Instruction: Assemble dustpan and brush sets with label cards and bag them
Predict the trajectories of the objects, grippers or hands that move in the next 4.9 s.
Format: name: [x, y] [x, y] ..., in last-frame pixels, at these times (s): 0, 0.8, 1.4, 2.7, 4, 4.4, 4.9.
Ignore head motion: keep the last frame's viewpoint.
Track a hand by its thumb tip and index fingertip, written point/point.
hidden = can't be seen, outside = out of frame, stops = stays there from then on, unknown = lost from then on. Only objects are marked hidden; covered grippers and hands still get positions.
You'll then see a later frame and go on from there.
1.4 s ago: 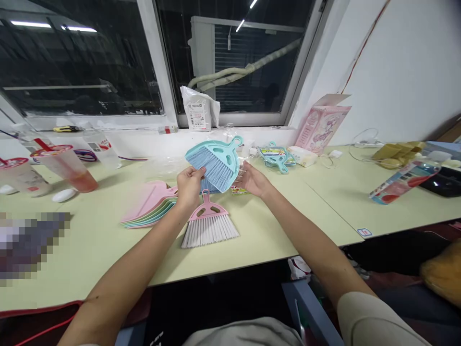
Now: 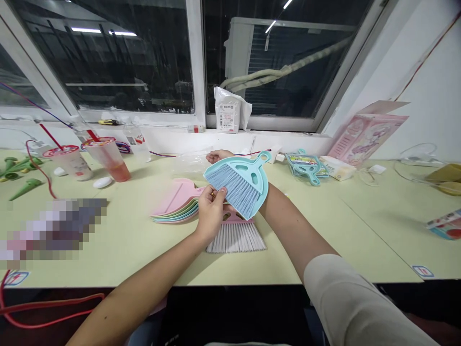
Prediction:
light blue dustpan: [239, 184] [228, 173] [250, 192] [267, 181] [277, 167] [274, 170] [263, 182]
light blue hand brush: [241, 184] [229, 175] [249, 191] [245, 178] [248, 221] [245, 223] [245, 224]
left hand: [227, 187]/[223, 190] [219, 180]/[214, 187] [237, 191]/[235, 193] [273, 205]/[271, 184] [255, 210]/[248, 210] [245, 211]/[238, 210] [247, 213]/[236, 216]

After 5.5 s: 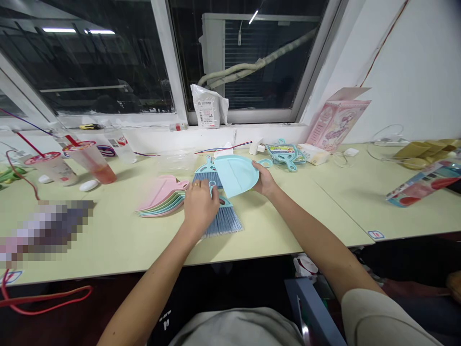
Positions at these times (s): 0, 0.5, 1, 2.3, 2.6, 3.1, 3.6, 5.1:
light blue dustpan: [237, 175] [178, 163] [158, 186] [164, 187] [165, 188] [166, 183] [167, 180] [164, 184]
left hand: [217, 187]/[212, 184] [167, 165]/[166, 160] [145, 189]/[146, 184] [159, 191]/[154, 193] [160, 191]/[155, 193] [164, 187]/[154, 190] [169, 183]/[157, 184] [144, 186]/[147, 186]
right hand: [251, 162]/[247, 160] [257, 156]/[238, 161] [243, 166]/[236, 169] [227, 177]/[223, 173] [201, 198]/[189, 178] [195, 196]/[184, 171] [194, 195]/[185, 174] unknown

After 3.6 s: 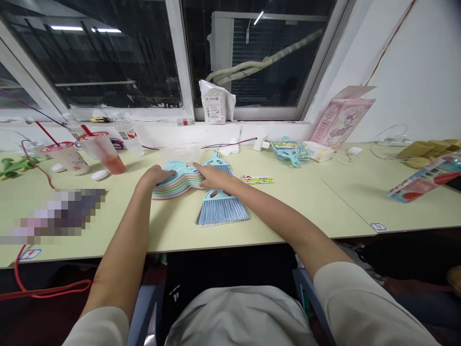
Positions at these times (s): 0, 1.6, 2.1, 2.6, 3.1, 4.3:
light blue dustpan: [175, 171] [171, 176] [171, 176] [171, 176] [183, 172] [239, 147]
left hand: [177, 174]/[165, 175] [152, 176]/[155, 177] [152, 176]/[154, 177] [150, 174]/[152, 175] [187, 173]/[188, 171] [257, 164]/[260, 164]

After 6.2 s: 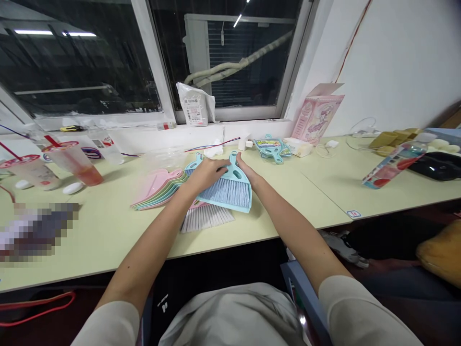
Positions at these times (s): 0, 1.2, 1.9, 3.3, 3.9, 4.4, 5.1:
light blue dustpan: [232, 192] [227, 191] [249, 169] [251, 167] [235, 178] stops
light blue hand brush: [229, 185] [225, 186] [250, 168] [252, 166] [236, 175] stops
yellow-green label card: [236, 183] [236, 183] [236, 183] [226, 169] [232, 183] [231, 184] [236, 187]
left hand: [225, 169]/[233, 166] [222, 173]/[218, 173] [218, 175]/[222, 174] [208, 159]/[208, 157] [215, 170]/[216, 171] [214, 171]/[214, 173] [235, 188]/[241, 186]
right hand: [232, 151]/[223, 167] [223, 172]/[223, 170] [262, 159]/[262, 159] [265, 158]/[265, 158] [241, 168]/[241, 168] stops

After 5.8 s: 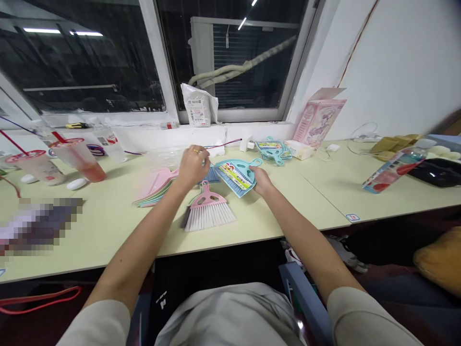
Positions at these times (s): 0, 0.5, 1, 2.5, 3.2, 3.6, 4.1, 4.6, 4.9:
light blue dustpan: [237, 176] [235, 176] [241, 170] [232, 172] [213, 179] [213, 179] [213, 177] stops
light blue hand brush: [239, 173] [238, 173] [243, 167] [234, 169] [217, 176] [217, 176] [216, 174] [211, 173] [212, 176]
yellow-green label card: [235, 176] [234, 177] [240, 171] [231, 173] [212, 181] [212, 180] [211, 178] [200, 177] [201, 180]
clear plastic bag: [166, 158] [172, 157] hidden [220, 204] [220, 208] [220, 208] [221, 207] [227, 205] [230, 204]
pink dustpan: [154, 184] [154, 184] [154, 184] [154, 184] [154, 184] [154, 184] [154, 184] [138, 188] [115, 197]
left hand: [206, 159]/[210, 158] [166, 158]/[168, 154] unknown
right hand: [248, 168]/[246, 167] [247, 167]/[245, 167] [252, 165]/[252, 163] [243, 167]/[244, 164] [223, 178]/[229, 169] [223, 179]/[229, 170] [228, 173]/[229, 169] [242, 187]/[245, 188] [242, 192]/[246, 188]

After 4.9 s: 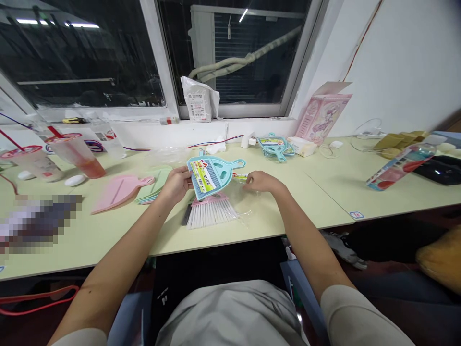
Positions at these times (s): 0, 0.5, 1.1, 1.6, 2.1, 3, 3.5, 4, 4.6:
light blue dustpan: [211, 175] [211, 177] [208, 179] [209, 182] [213, 185] [216, 178] [220, 178] [220, 182] [225, 185]
light blue hand brush: [214, 173] [214, 176] [212, 178] [213, 182] [216, 185] [218, 177] [223, 177] [223, 182] [228, 186]
yellow-green label card: [202, 177] [202, 179] [197, 180] [199, 183] [205, 186] [208, 178] [214, 178] [213, 182] [218, 185]
clear plastic bag: [232, 202] [238, 203] [257, 190] [254, 190] [247, 194] [244, 186] [239, 187] [229, 193] [226, 192]
left hand: [195, 174]/[199, 168] [195, 175]/[199, 168] [192, 174]/[197, 167] [196, 175]/[200, 169] [201, 177]/[204, 171] [200, 174]/[198, 174] [203, 173]/[203, 174] [202, 171]/[194, 177] [205, 178]/[203, 178]
right hand: [244, 189]/[248, 186] [244, 189]/[248, 188] [262, 167]/[257, 167] [259, 167]/[254, 167] [243, 167]/[241, 167] [240, 168]/[235, 168] [239, 168]/[235, 168] [239, 166]/[238, 176] [241, 179]/[241, 180]

